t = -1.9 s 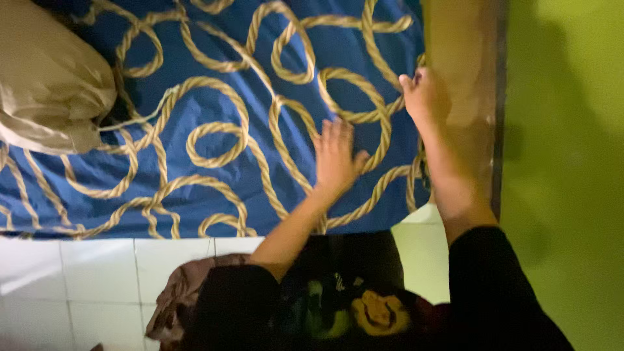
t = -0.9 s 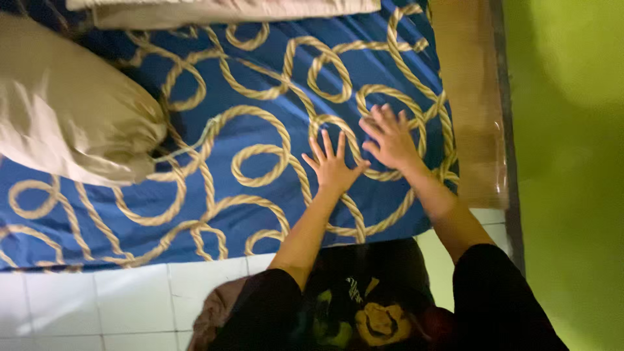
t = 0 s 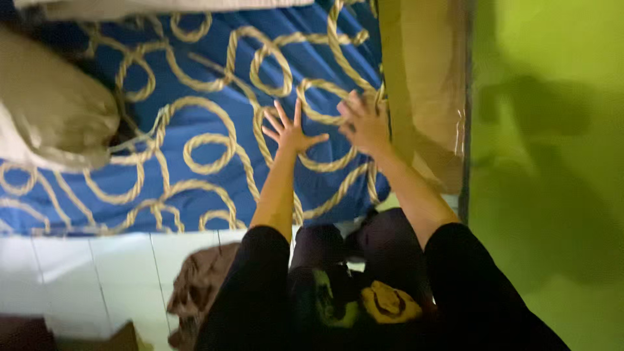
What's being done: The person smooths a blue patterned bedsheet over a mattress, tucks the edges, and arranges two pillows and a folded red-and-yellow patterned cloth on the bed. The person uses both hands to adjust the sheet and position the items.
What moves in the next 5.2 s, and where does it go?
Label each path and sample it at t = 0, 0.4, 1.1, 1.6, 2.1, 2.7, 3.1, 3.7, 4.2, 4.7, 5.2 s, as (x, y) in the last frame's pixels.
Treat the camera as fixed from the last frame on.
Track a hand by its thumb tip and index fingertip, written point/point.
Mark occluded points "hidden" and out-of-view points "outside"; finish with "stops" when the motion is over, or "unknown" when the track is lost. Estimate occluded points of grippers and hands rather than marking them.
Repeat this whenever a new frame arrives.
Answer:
left hand: (328, 141)/(297, 102) (350, 183)/(322, 152) (318, 84)/(221, 16) unknown
right hand: (340, 132)/(341, 108) (368, 150)/(372, 116) (517, 49)/outside outside unknown

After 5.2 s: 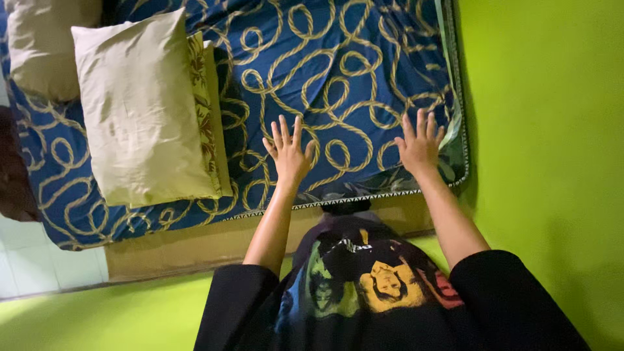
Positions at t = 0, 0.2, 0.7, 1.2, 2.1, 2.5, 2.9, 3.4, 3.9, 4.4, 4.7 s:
blue rope-patterned bedsheet: (273, 98) (273, 98) (273, 98) (273, 98) (320, 113) (317, 112) (319, 108) (319, 106) (323, 107) (326, 112) (324, 113)
left hand: (313, 143)/(296, 118) (316, 138)/(301, 114) (300, 148)/(284, 130) (299, 114)/(284, 99) (322, 117)/(322, 113) (334, 137)/(332, 133) (330, 119)/(329, 113) (344, 121)/(341, 113) (352, 122)/(349, 115) (349, 129)/(350, 122) (360, 134)/(359, 123)
right hand: (394, 142)/(403, 118) (397, 139)/(407, 117) (385, 132)/(391, 112) (365, 98)/(368, 80) (385, 100)/(383, 95) (389, 120)/(391, 118) (413, 97)/(415, 96) (429, 94)/(436, 87) (438, 99)/(451, 86) (435, 100)/(435, 100) (439, 109)/(440, 110)

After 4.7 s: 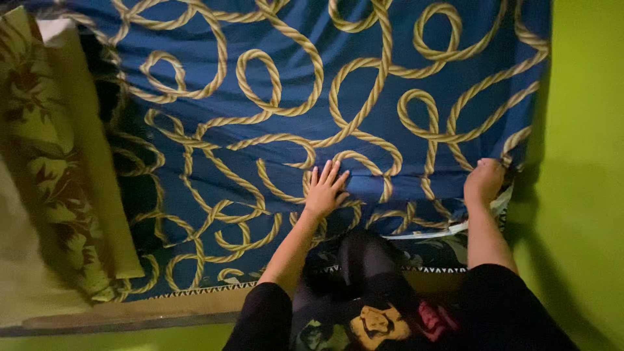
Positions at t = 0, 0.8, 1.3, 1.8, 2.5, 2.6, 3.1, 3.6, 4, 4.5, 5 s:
blue rope-patterned bedsheet: (297, 127) (299, 130) (301, 127) (308, 127) (327, 144) (327, 150) (340, 154) (381, 186) (421, 212) (425, 209) (413, 194)
left hand: (344, 191)/(344, 172) (346, 208)/(348, 180) (348, 169)/(340, 144) (362, 205)/(351, 166) (364, 203)/(352, 165) (365, 203)/(355, 168) (393, 244)/(405, 239) (415, 269)/(422, 263) (462, 209)/(482, 196) (479, 251)/(489, 249) (415, 288)/(431, 274)
right hand: (480, 158)/(482, 158) (370, 189)/(363, 163) (396, 144)/(404, 118) (399, 185)/(406, 158) (406, 186)/(415, 160) (412, 184)/(424, 163) (473, 215)/(481, 199) (471, 245)/(496, 243) (455, 245)/(465, 245) (480, 261)/(468, 255) (499, 267)/(494, 259)

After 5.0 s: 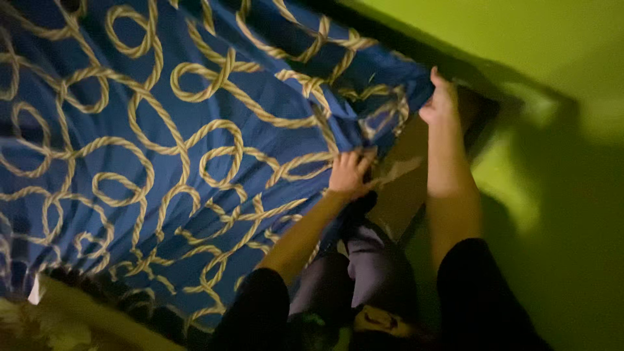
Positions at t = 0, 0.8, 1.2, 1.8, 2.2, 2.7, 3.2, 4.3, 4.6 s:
blue rope-patterned bedsheet: (180, 151) (203, 136) (201, 132) (211, 129) (199, 131) (195, 138) (201, 137) (204, 125) (208, 124)
left hand: (374, 182)/(370, 156) (389, 102)/(387, 76) (395, 119)/(388, 84) (379, 165)/(381, 155) (392, 169)/(394, 159) (375, 168)/(371, 136) (382, 162)/(388, 138) (373, 132)/(348, 97) (380, 133)/(357, 96)
right hand: (434, 68)/(423, 68) (433, 69)/(427, 70) (431, 71)/(442, 64) (385, 54)/(391, 55) (407, 41)/(418, 31) (412, 93)/(414, 85) (405, 83)/(412, 74) (426, 36)/(425, 33) (428, 33)/(430, 30)

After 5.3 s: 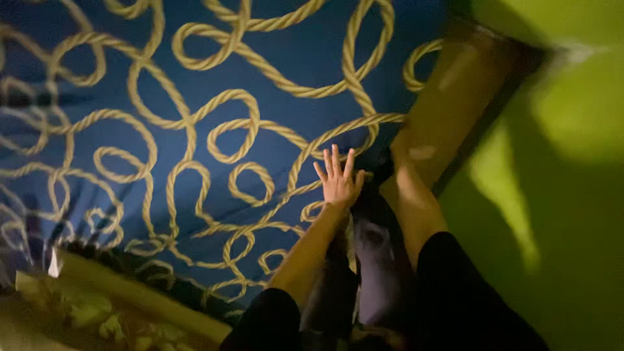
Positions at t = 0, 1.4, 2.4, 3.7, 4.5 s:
blue rope-patterned bedsheet: (205, 137) (200, 191) (209, 219) (232, 248) (246, 259)
left hand: (361, 174)/(350, 151) (296, 266)/(295, 262) (275, 303)/(276, 298) (271, 332)/(262, 322) (266, 342)/(261, 330)
right hand: (415, 116)/(422, 110) (318, 259)/(310, 253) (304, 286)/(303, 281) (279, 310)/(275, 306) (274, 333)/(272, 326)

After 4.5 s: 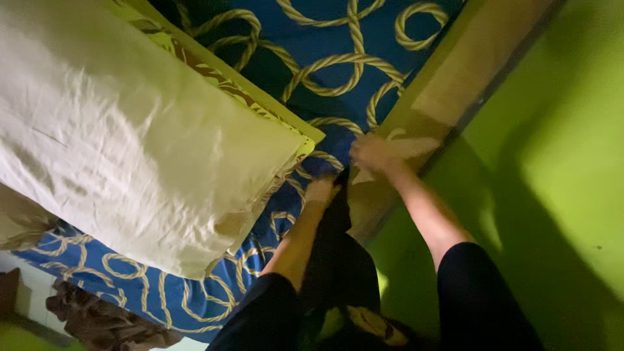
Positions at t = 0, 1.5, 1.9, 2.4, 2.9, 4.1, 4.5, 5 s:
blue rope-patterned bedsheet: (312, 98) (181, 292) (122, 290) (122, 290) (122, 290) (151, 289) (143, 286) (96, 308)
left hand: (340, 186)/(332, 173) (296, 233)/(282, 206) (145, 240)/(112, 231) (171, 242)/(143, 232) (220, 269)/(193, 260) (229, 322)/(230, 304) (211, 318)/(213, 300) (176, 296)/(164, 282)
right hand: (362, 158)/(358, 151) (310, 212)/(310, 189) (193, 254)/(179, 241) (244, 232)/(239, 218) (255, 269)/(258, 249) (241, 309)/(233, 302) (222, 323)/(220, 304) (199, 304)/(201, 292)

